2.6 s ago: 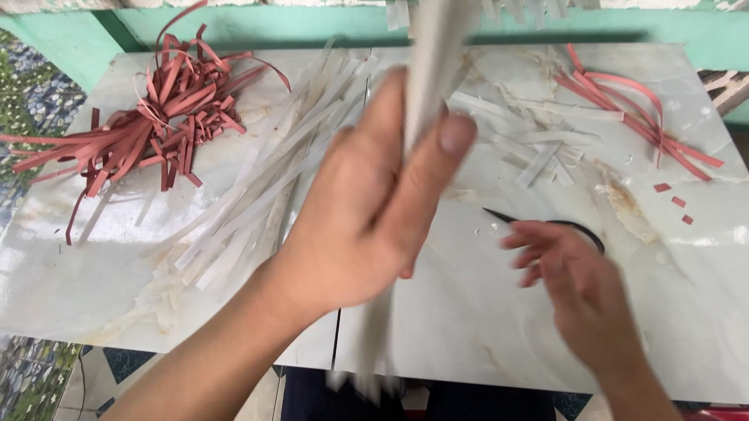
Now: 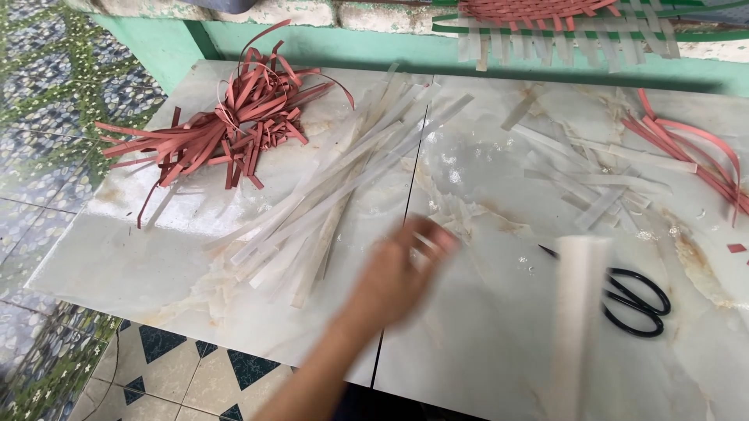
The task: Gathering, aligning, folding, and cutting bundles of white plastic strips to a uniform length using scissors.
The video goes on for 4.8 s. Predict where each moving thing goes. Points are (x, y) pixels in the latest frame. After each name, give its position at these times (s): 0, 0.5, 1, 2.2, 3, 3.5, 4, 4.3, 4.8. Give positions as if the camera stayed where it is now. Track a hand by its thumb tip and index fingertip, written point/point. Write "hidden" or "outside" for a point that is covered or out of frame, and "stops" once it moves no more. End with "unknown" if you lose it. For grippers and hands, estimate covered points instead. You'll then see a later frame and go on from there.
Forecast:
bundle of white plastic strips: hidden hidden hidden (550, 329) (623, 270) (632, 259) (652, 261) (645, 257) (631, 253)
long white plastic strip: (365, 181) (354, 186) (496, 186) (520, 234) (628, 246) (636, 233) (667, 240) (658, 237) (639, 234)
left hand: (448, 247)/(440, 248) (331, 206)/(328, 195) (451, 300)/(452, 282) (553, 372)/(532, 356) outside outside outside outside outside

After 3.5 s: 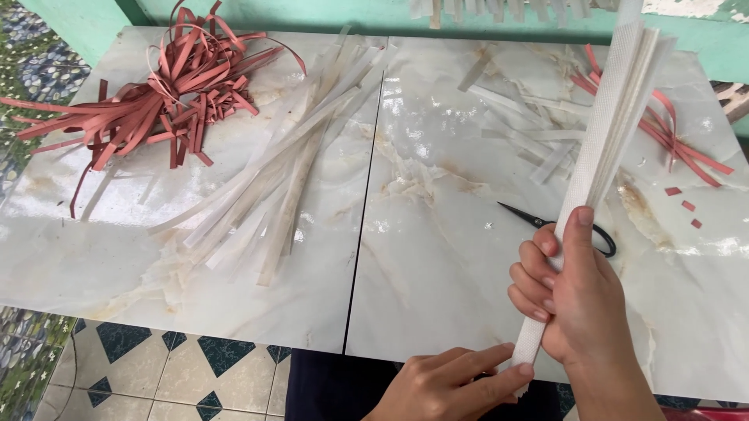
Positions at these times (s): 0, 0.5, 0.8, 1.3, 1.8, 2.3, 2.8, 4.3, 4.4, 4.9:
bundle of white plastic strips: (582, 201) (600, 202) (593, 199) (581, 198) (566, 201) (536, 228) (520, 229) (516, 227) stops
long white plastic strip: (584, 170) (612, 174) (605, 172) (587, 173) (573, 177) (537, 200) (516, 196) (516, 192) stops
left hand: (519, 391)/(526, 368) (528, 373)/(538, 361) (528, 379)/(529, 369) (535, 365)/(523, 376) (542, 387)/(524, 378) (512, 394)/(523, 361) (508, 396)/(509, 375) (509, 372)/(511, 390) (511, 375)/(513, 392) (515, 380)/(488, 411)
right hand: (584, 201)/(548, 256) (614, 192)/(567, 234) (602, 191)/(557, 232) (560, 201)/(549, 254) (523, 217)/(538, 269) (504, 227)/(526, 275) (486, 239)/(503, 278) (478, 246)/(506, 295) (477, 243)/(503, 293) (481, 243)/(514, 295)

